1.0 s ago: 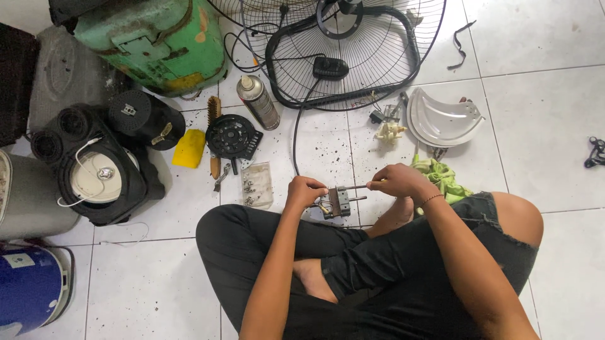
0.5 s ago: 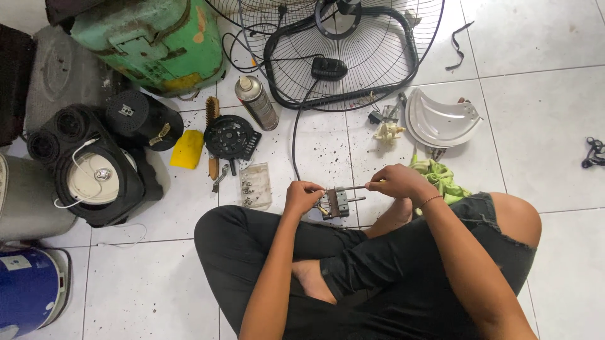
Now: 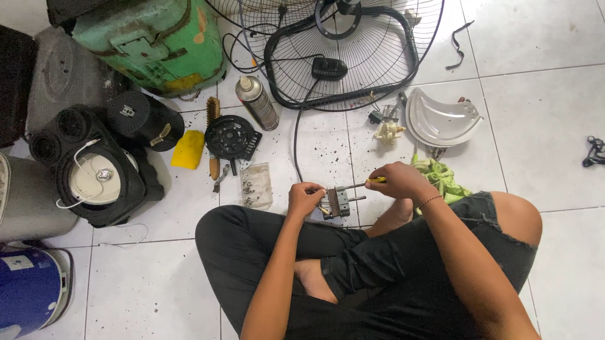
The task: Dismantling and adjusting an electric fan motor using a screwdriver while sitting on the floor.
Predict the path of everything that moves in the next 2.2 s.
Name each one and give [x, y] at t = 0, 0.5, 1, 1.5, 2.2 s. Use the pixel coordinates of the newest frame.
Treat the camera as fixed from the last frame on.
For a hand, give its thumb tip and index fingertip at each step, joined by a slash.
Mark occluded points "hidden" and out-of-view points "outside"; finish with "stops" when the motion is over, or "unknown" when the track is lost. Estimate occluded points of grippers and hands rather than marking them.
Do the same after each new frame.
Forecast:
left hand: [323, 191]/[322, 190] [322, 191]/[319, 191] [321, 192]/[319, 193] [319, 190]/[320, 188] [347, 212]/[322, 191]

